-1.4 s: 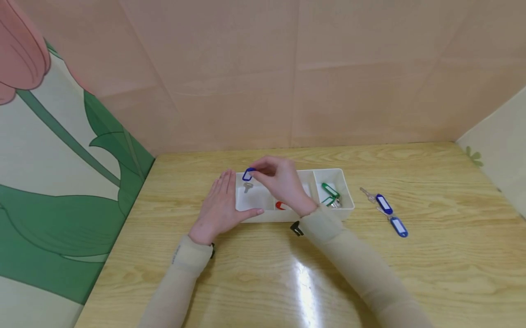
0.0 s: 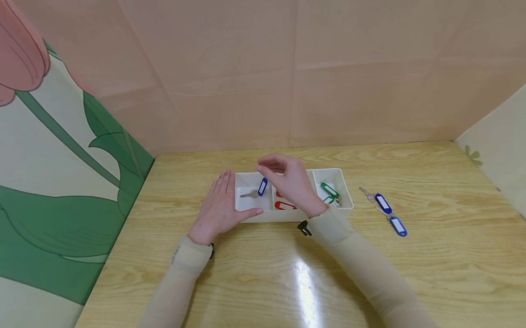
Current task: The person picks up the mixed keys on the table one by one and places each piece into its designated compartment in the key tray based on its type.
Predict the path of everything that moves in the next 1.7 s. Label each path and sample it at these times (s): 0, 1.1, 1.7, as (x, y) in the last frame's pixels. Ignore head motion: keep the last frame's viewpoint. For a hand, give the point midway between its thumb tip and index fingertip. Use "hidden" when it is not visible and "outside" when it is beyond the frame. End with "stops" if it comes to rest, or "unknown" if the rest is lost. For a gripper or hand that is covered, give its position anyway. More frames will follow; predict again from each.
right hand: (267, 165) (280, 166) unknown

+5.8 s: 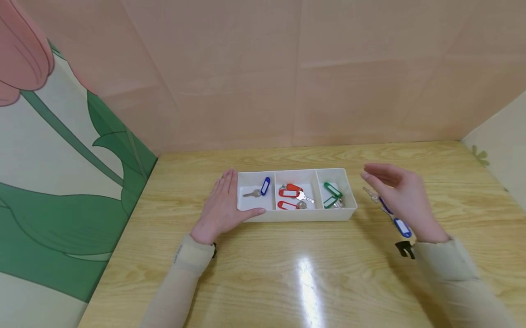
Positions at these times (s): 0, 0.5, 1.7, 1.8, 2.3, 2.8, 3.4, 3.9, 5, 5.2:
right hand: (375, 172) (386, 175) (404, 181) (405, 181) (404, 187) (400, 191) (397, 199) (397, 205) (404, 203) (406, 202)

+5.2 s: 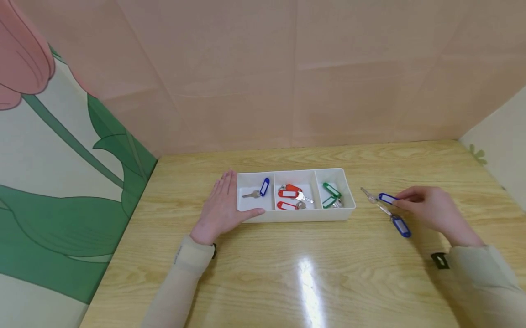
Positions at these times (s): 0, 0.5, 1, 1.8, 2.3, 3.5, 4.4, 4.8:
key with blue tag: (381, 198) (380, 198) (384, 195) (388, 191) (391, 187) (393, 186) (393, 180) (394, 176)
right hand: (404, 201) (404, 199) (408, 192) (412, 186) (416, 183) (417, 181) (419, 175) (420, 172)

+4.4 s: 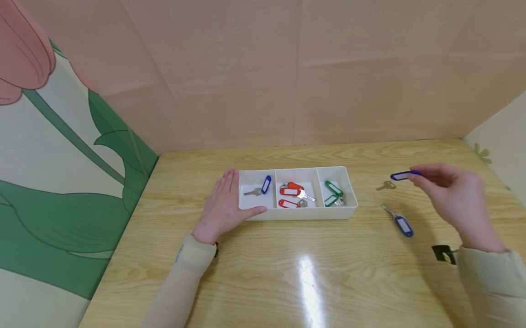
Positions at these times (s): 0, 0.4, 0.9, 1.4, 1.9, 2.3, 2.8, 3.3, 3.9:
key with blue tag: (396, 179) (397, 175) (395, 173) (388, 173) (373, 172) (360, 175) (347, 180) (338, 182) hidden
right hand: (422, 174) (424, 171) (424, 169) (416, 169) (399, 167) (386, 171) (370, 176) (361, 177) unknown

